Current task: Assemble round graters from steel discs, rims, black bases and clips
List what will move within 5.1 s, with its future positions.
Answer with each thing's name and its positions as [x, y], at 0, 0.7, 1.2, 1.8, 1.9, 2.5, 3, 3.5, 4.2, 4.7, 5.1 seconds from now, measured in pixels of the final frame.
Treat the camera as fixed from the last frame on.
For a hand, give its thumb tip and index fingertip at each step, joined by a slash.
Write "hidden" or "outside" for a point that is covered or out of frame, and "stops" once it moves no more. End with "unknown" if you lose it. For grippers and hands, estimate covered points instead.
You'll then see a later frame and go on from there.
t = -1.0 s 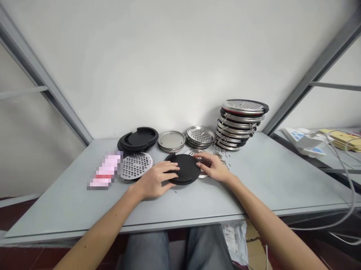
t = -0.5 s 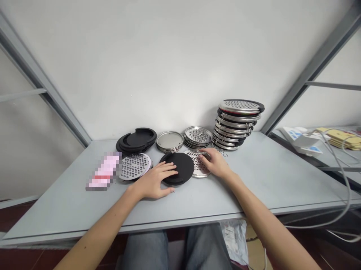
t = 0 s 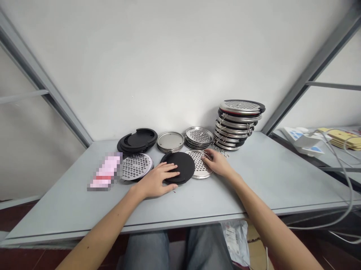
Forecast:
perforated steel grater disc with rim: [199, 164] [204, 158] [201, 157] [193, 164] [191, 165] [190, 166] [188, 166] [188, 166] [188, 163] stops
left hand: [176, 186]/[181, 174] [175, 187]/[181, 174] [176, 187]/[181, 176] [178, 186]/[179, 161] [178, 186]/[181, 164] [180, 186]/[180, 168] [178, 184]/[179, 166] [178, 184]/[179, 166] [177, 178]/[176, 159] [173, 171]/[177, 160] [173, 171]/[177, 161]
right hand: [202, 157]/[203, 152] [209, 149]/[212, 142] [209, 148]/[210, 141] [199, 159]/[197, 147] [198, 160]/[195, 149] [200, 159]/[196, 154] [198, 168]/[195, 153] [201, 183]/[194, 154] [201, 178]/[196, 152] [198, 177]/[194, 154] [199, 163]/[197, 150]

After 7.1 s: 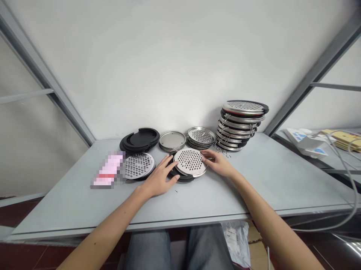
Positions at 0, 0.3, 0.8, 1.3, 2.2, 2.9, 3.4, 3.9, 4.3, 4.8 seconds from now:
perforated steel grater disc with rim: [190, 162] [189, 163] [190, 164] [190, 165] [187, 165] [187, 165] [185, 165] [183, 165] [185, 163] [185, 162]
left hand: [178, 176]/[179, 162] [177, 176]/[178, 160] [178, 177]/[182, 165] [178, 178]/[183, 166] [179, 181]/[181, 169] [179, 182]/[180, 163] [179, 182]/[181, 164] [179, 185]/[181, 165] [180, 180]/[182, 164] [180, 178]/[182, 162]
right hand: [202, 159]/[200, 154] [201, 161]/[199, 153] [202, 158]/[200, 154] [201, 160]/[198, 154] [200, 164]/[194, 154] [201, 178]/[196, 154] [200, 177]/[193, 155] [198, 178]/[191, 155] [201, 176]/[196, 153] [200, 167]/[194, 156]

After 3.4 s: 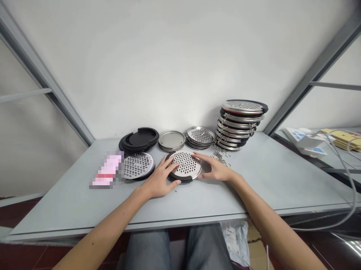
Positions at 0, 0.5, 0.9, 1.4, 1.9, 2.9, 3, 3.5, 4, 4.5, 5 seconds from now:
right hand: [199, 177]/[193, 155] [197, 178]/[191, 155] [200, 175]/[195, 152] [199, 166]/[193, 156] [197, 166]/[192, 155] [199, 168]/[193, 154] [199, 168]/[193, 155] [198, 172]/[192, 156] [197, 173]/[192, 156] [198, 174]/[192, 156] [198, 178]/[193, 156]

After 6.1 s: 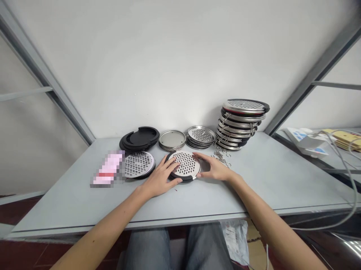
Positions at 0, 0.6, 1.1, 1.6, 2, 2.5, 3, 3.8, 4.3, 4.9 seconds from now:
left hand: [180, 180]/[181, 163] [178, 177]/[180, 165] [179, 178]/[180, 165] [180, 177]/[180, 165] [181, 178]/[180, 171] [181, 181]/[181, 161] [181, 181]/[182, 164] stops
right hand: [197, 176]/[193, 153] [202, 168]/[197, 154] [199, 160]/[194, 154] [197, 163]/[195, 152] [199, 158]/[197, 153] [198, 167]/[194, 156] stops

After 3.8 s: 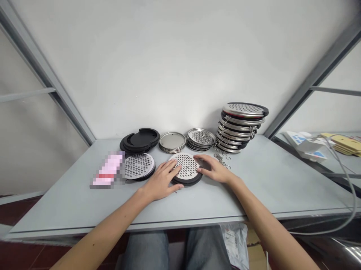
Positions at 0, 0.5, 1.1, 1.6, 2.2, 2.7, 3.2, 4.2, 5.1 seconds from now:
black round grater base: [185, 170] [184, 170] [185, 169] [185, 170] [185, 169] [185, 168] [186, 167] [188, 163] [188, 164]
perforated steel grater disc with rim: [184, 167] [184, 167] [185, 166] [184, 167] [184, 166] [184, 164] [186, 163] [188, 159] [188, 160]
left hand: [182, 186]/[183, 166] [182, 186]/[182, 166] [182, 186]/[183, 167] [182, 186]/[183, 167] [182, 185]/[182, 166] [181, 181]/[182, 164] [181, 180]/[182, 163] [179, 177]/[181, 160] [179, 178]/[179, 158]
right hand: [198, 169]/[194, 157] [198, 169]/[193, 157] [197, 168]/[193, 157] [197, 169]/[193, 157] [198, 168]/[194, 156] [199, 174]/[195, 155] [197, 172]/[193, 156] [200, 165]/[199, 158] [204, 161]/[202, 153]

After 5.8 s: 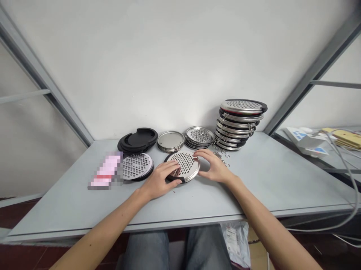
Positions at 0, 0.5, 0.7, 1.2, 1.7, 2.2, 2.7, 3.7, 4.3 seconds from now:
black round grater base: [182, 167] [180, 169] [180, 169] [180, 168] [183, 161] [190, 168] [186, 170] [182, 164] [184, 165]
perforated steel grater disc with rim: [183, 166] [182, 167] [182, 167] [182, 167] [185, 156] hidden hidden hidden hidden
small metal wire clip: hidden hidden hidden hidden hidden hidden hidden [211, 156] [203, 153]
left hand: [180, 181]/[182, 166] [181, 183]/[182, 169] [180, 182]/[182, 170] [181, 186]/[183, 170] [172, 173]/[172, 154] [179, 186]/[174, 155] [181, 192]/[185, 174] [176, 180]/[184, 170] [190, 161]/[192, 157]
right hand: [198, 170]/[193, 157] [200, 165]/[194, 156] [208, 159]/[201, 153] [209, 160]/[202, 152] [198, 161]/[197, 152] [199, 157]/[198, 153] [195, 161]/[194, 156] [210, 158]/[209, 158] [204, 152]/[202, 150]

